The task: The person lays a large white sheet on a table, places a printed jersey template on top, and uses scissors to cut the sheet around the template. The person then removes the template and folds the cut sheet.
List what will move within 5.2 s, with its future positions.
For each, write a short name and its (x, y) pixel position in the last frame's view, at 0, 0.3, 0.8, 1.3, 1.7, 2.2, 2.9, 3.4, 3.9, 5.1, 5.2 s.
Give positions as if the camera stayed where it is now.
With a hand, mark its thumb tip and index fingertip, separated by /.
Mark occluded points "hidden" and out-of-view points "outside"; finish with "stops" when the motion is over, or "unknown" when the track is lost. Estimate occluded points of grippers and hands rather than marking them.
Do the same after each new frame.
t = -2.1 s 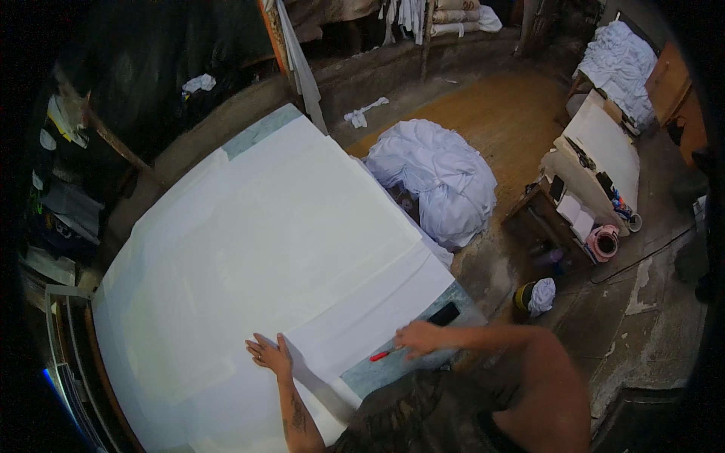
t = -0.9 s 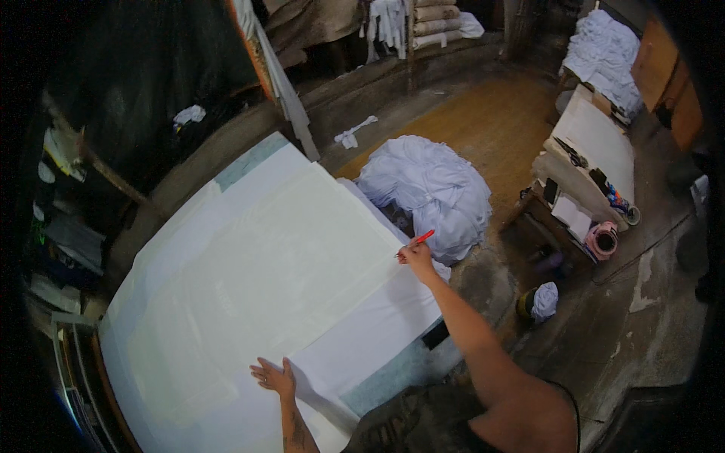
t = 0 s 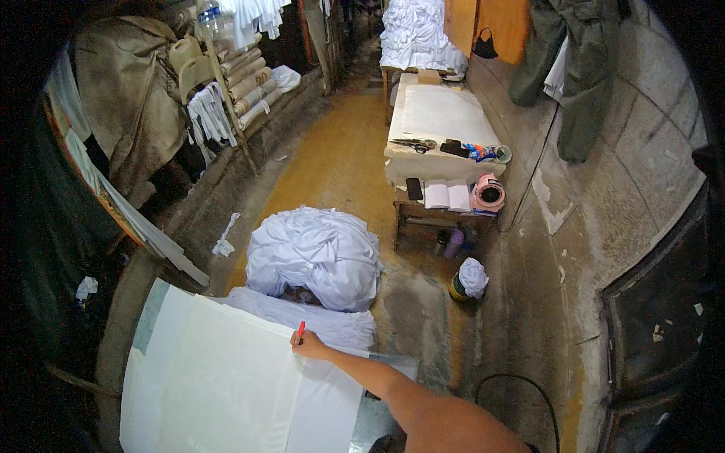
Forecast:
red marker pen: (300, 333) (302, 333) (308, 334) (316, 367) (319, 355) (311, 347) (312, 389) hidden hidden hidden hidden
left hand: outside outside outside outside (284, 449)/outside (282, 447)/(261, 452) (282, 452)/outside outside outside unknown
right hand: (294, 347)/(295, 345) (297, 347)/(299, 344) (301, 347)/(301, 345) (307, 362)/(295, 359) (311, 353)/(299, 345) (307, 343)/(295, 338) (317, 386)/(310, 384) (364, 411)/(354, 406) outside unknown

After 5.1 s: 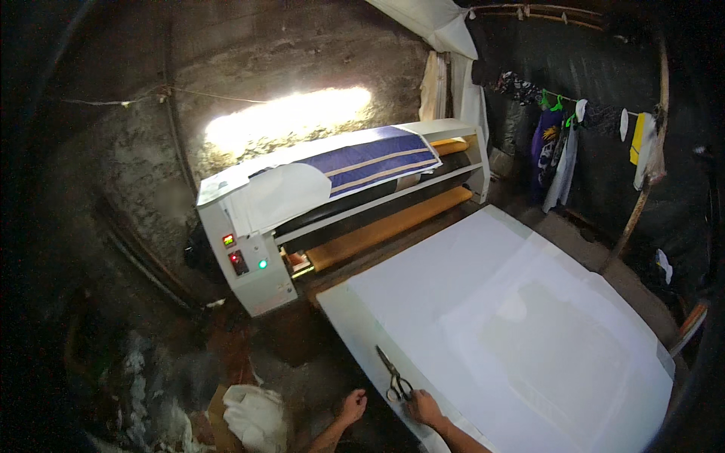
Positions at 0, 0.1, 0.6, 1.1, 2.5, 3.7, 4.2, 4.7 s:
black-handled scissors: (394, 377) (394, 375) (392, 367) (384, 360) (383, 356) (356, 319) (357, 326) (261, 224)
left hand: (365, 398)/(364, 393) (371, 373)/(369, 366) (374, 317)/(376, 304) (342, 325)/(342, 315) (362, 388)/(400, 389) (212, 202)/(211, 195) (244, 232)/(227, 228) (225, 212)/(210, 207)
right hand: (406, 405)/(410, 397) (404, 402)/(409, 396) (404, 394)/(411, 389) (402, 390)/(408, 391) (400, 393)/(406, 387) (395, 373)/(404, 376) (398, 374)/(407, 375) (355, 269)/(364, 272)

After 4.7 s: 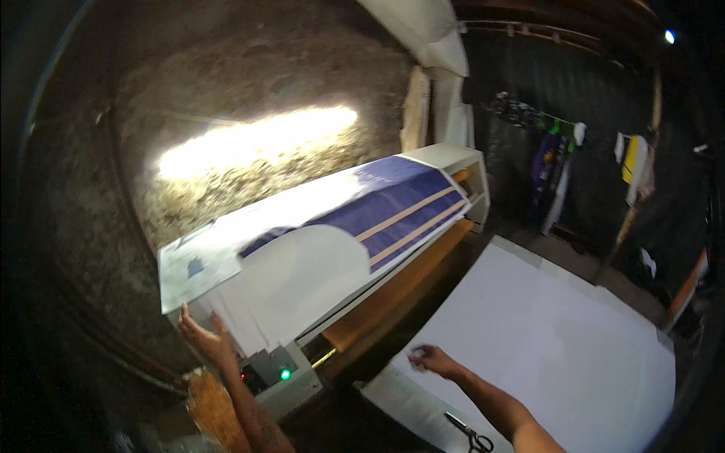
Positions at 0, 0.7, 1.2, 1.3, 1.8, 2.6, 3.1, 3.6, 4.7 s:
stack of printed blue jersey template sheets: (346, 232) (354, 225) (340, 217) (340, 218) (346, 217) (349, 219) (346, 211) (339, 215) (338, 214)
left hand: (210, 315)/(185, 309) (220, 315)/(207, 311) (191, 289)/(198, 291) (184, 289)/(193, 293) (197, 294)/(189, 288) (185, 303)/(173, 291) (190, 308)/(176, 291) (191, 310)/(178, 291) (264, 364)/(255, 357)
right hand: (411, 357)/(414, 352) (365, 261)/(364, 262) (372, 239)/(374, 247) (372, 238)/(373, 243) (365, 237)/(370, 228) (362, 237)/(372, 237) (364, 235)/(370, 236) (353, 253)/(352, 252) (357, 347)/(357, 347)

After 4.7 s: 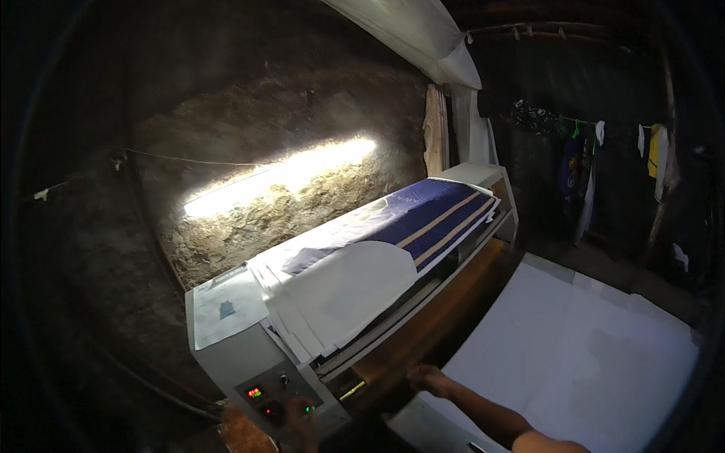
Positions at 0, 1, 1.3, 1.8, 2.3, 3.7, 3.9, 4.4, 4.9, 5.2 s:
stack of printed blue jersey template sheets: (377, 241) (390, 243) stops
left hand: (313, 401)/(304, 395) (362, 309)/(362, 306) (366, 308)/(365, 308) (367, 310)/(366, 309) (435, 381)/(431, 374) (459, 434)/(452, 421) stops
right hand: (410, 374)/(408, 373) (450, 430)/(447, 431) (439, 430)/(436, 432) (435, 435)/(432, 437) (450, 437)/(448, 438) outside stops

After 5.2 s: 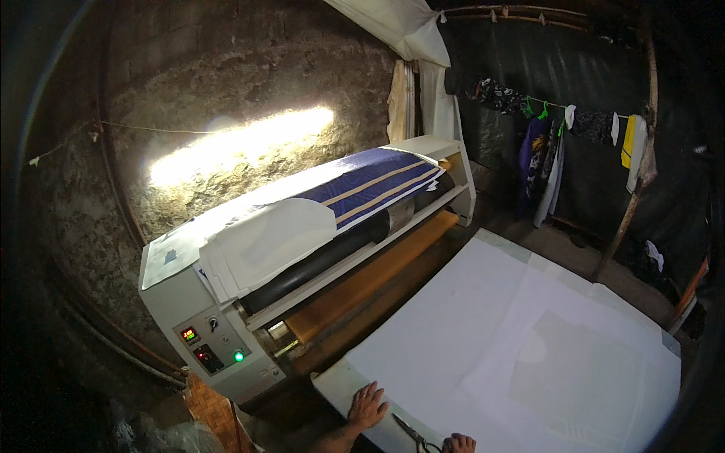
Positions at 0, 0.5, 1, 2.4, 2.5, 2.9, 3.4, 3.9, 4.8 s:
left hand: (386, 404)/(380, 389) (380, 386)/(377, 371) (308, 251)/(308, 241) (291, 183)/(294, 177) (291, 183)/(292, 181) (297, 180)/(296, 179) (315, 243)/(312, 235) (318, 240)/(315, 231) (288, 262)/(283, 259)
right hand: (447, 449)/(449, 441) (447, 449)/(448, 440) (446, 449)/(447, 441) (445, 451)/(448, 443) (445, 452)/(448, 444) (445, 450)/(448, 442) (436, 431)/(440, 422) (389, 199)/(388, 203) (397, 198)/(399, 195)

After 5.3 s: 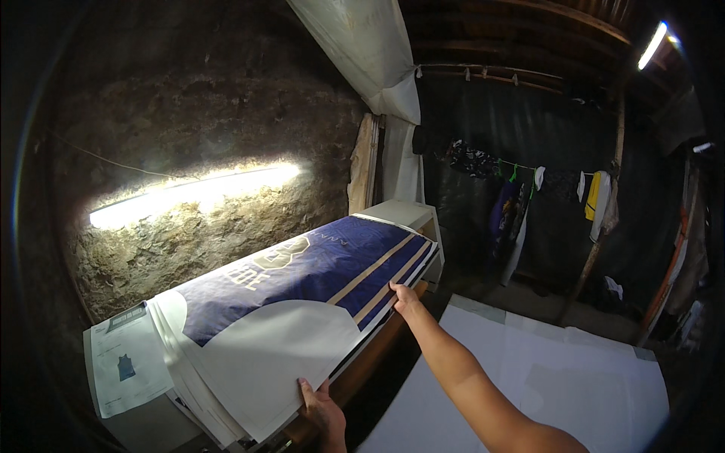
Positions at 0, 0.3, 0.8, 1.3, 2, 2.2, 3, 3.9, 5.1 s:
stack of printed blue jersey template sheets: (308, 289) (307, 291) (309, 293) (306, 291) (301, 288) (306, 281) (294, 293) (296, 302) (289, 303)
left hand: (302, 381)/(296, 374) (300, 387)/(297, 378) (312, 403)/(299, 392) (300, 387)/(290, 386) (288, 368)/(290, 357) (289, 366)/(294, 356) outside (130, 391)/(116, 380) (237, 423)/(246, 415)
right hand: (389, 280)/(390, 278) (398, 284)/(392, 286) (379, 299)/(376, 302) (377, 281)/(377, 278) (367, 297)/(376, 293) (368, 280)/(387, 272) (380, 300)/(374, 296) (389, 299)/(385, 297) (362, 325)/(357, 320)

